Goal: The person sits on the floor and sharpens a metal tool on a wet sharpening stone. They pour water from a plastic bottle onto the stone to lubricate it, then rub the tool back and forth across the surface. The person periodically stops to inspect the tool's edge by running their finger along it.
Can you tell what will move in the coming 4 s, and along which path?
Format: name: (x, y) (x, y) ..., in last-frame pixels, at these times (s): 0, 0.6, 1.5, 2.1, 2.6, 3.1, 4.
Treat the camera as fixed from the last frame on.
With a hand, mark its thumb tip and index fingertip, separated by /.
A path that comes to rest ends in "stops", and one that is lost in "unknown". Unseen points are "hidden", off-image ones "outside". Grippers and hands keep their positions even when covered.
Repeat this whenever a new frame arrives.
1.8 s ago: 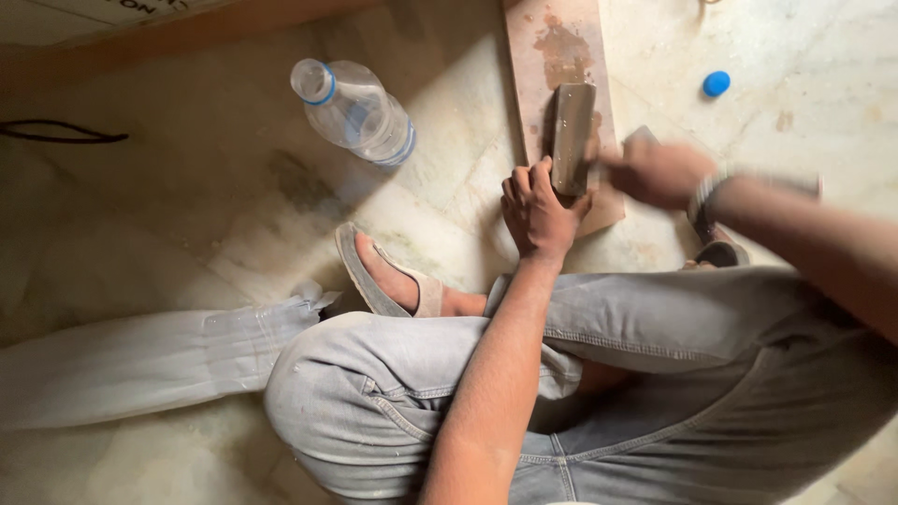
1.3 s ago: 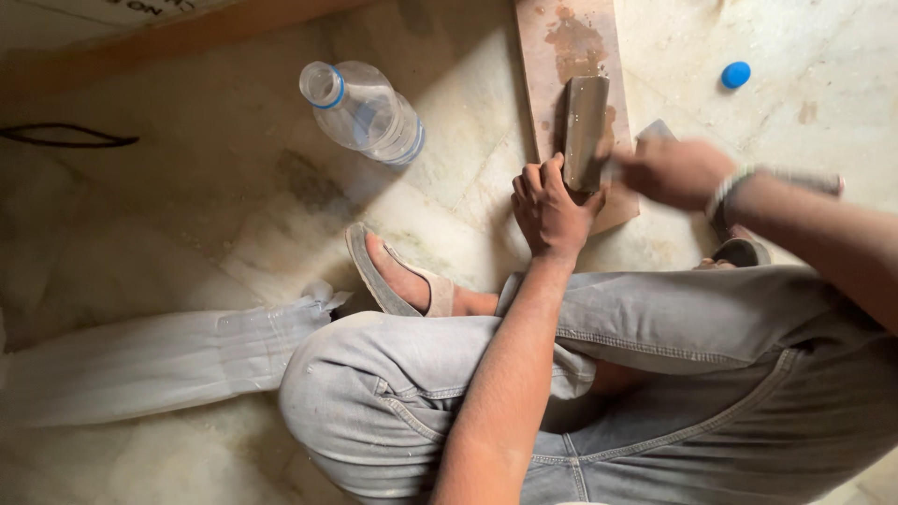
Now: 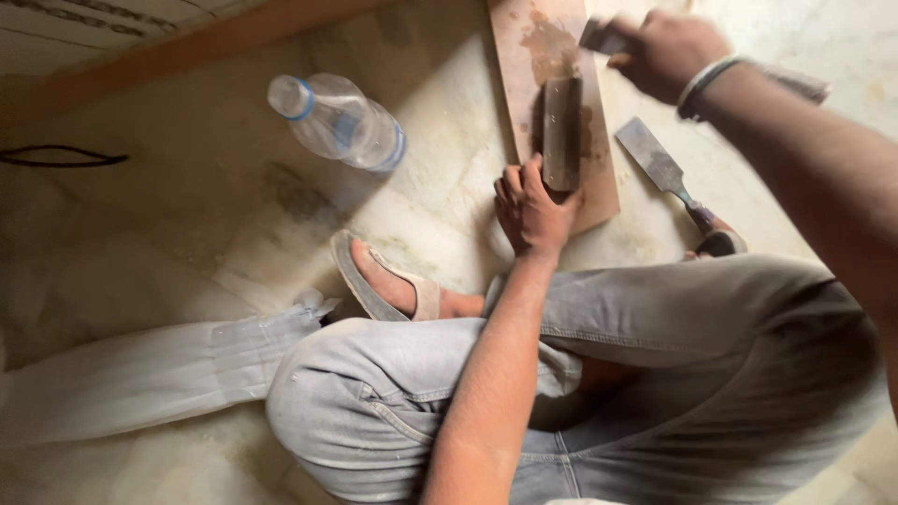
wide steel chisel with wooden handle: (612, 41) (632, 148) (619, 154) (617, 143) (589, 168) (589, 153) (593, 90)
right hand: (611, 60)/(611, 28) (638, 108)/(600, 171) (620, 120)/(584, 175) (625, 112)/(588, 158) (595, 189)/(566, 162) (596, 168)/(571, 143) (586, 116)/(568, 97)

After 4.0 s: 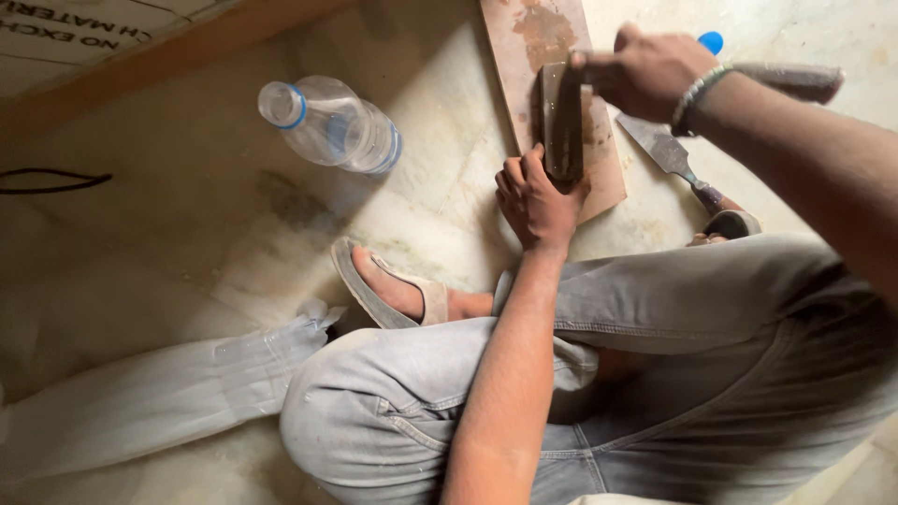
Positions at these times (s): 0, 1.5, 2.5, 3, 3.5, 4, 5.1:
wide steel chisel with wooden handle: (599, 72) (596, 105) (596, 77) (599, 100) (596, 144) (591, 79) (593, 93)
left hand: (589, 180)/(539, 148) (590, 168)/(539, 140) (593, 173)/(542, 145) (588, 162)/(543, 136) (598, 161)/(538, 140) (582, 181)/(538, 149) (587, 187)/(541, 159)
right hand: (593, 99)/(573, 80) (591, 133)/(566, 111) (597, 109)/(578, 82) (595, 131)/(573, 107) (593, 149)/(575, 124) (592, 96)/(570, 80) (592, 103)/(578, 88)

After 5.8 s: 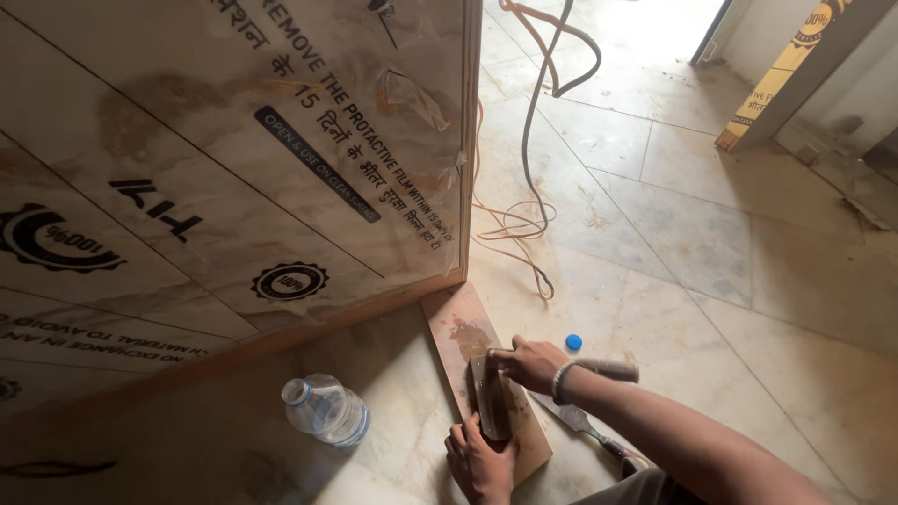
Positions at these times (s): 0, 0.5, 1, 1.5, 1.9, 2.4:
wide steel chisel with wooden handle: (505, 362) (514, 398) (517, 398) (505, 368) (507, 377) (513, 419)
right hand: (510, 376)/(495, 365) (514, 408)/(493, 398) (516, 405)/(497, 391) (510, 382)/(494, 361) (508, 385)/(495, 374) (519, 423)/(500, 409)

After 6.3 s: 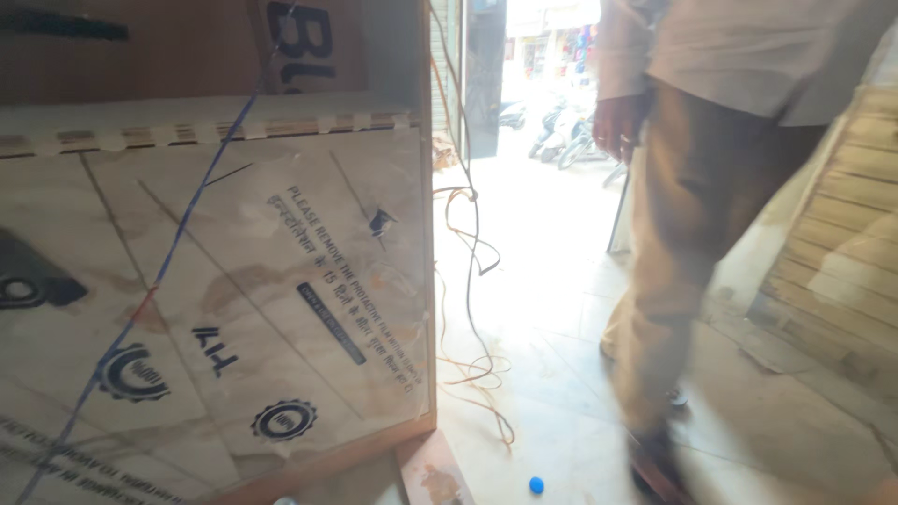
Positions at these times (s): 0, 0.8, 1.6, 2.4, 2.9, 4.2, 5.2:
left hand: (460, 490)/(454, 481) outside outside outside/(466, 495) outside/(466, 500) outside/(467, 500) outside/(409, 504)
right hand: (461, 491)/outside outside outside (482, 500)/outside (481, 503)/outside (481, 503)/outside outside

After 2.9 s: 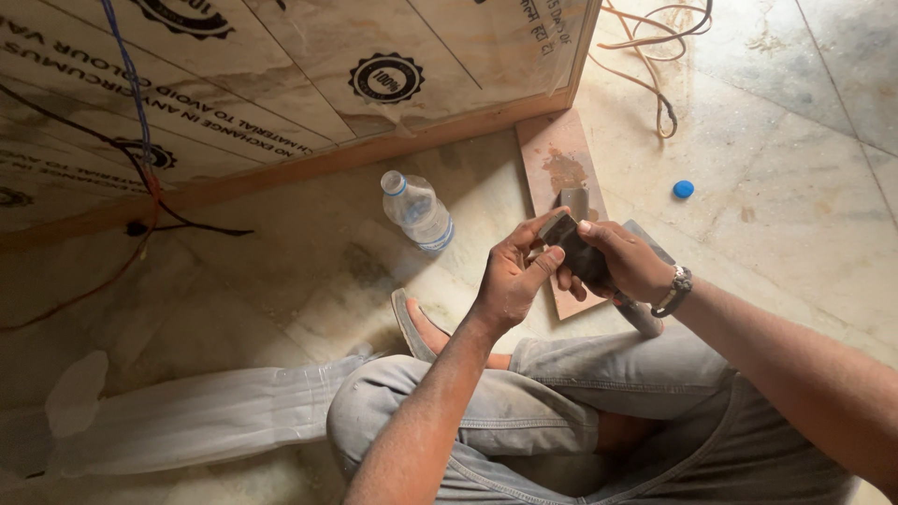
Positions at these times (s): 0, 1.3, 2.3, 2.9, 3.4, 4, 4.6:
wide steel chisel with wooden handle: (581, 251) (580, 252) (541, 299) (538, 300) (545, 288) (540, 301) (540, 304)
left hand: (561, 255)/(566, 214) (565, 256)/(568, 214) (436, 233)/(497, 204) (425, 237)/(495, 204) (435, 237)/(500, 205) (428, 238)/(507, 204) (418, 238)/(494, 201)
right hand: (585, 220)/(567, 265) (585, 220)/(567, 264) (531, 322)/(517, 284) (531, 324)/(521, 287) (535, 313)/(529, 274) (533, 327)/(521, 287) (538, 327)/(523, 291)

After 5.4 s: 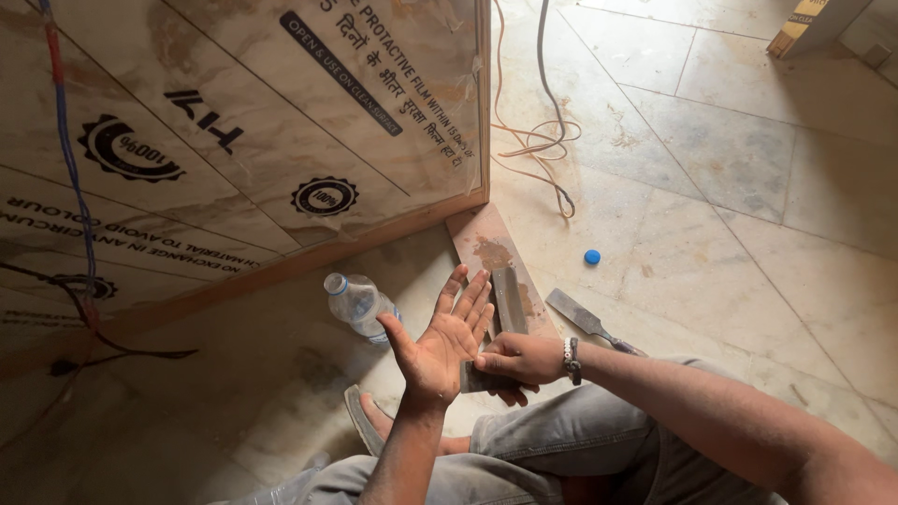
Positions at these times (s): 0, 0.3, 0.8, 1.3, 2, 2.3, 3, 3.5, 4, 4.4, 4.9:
wide steel chisel with wooden handle: (490, 377) (490, 373) (492, 371) (499, 310) (495, 316) stops
left hand: (374, 317)/(465, 267) (369, 318)/(456, 268) (375, 321)/(461, 273) (482, 319)/(474, 295) (482, 319)/(479, 307) (481, 319)/(479, 306) (481, 325)/(472, 318) (479, 318)/(471, 314) stops
right hand: (477, 358)/(503, 392) (480, 355)/(509, 384) (479, 357)/(507, 378) (498, 296)/(499, 323) (488, 312)/(500, 330) (488, 312)/(501, 331) (489, 318)/(503, 330) (489, 318)/(505, 337) (489, 316)/(504, 333) (484, 323)/(500, 331) (487, 325)/(499, 327)

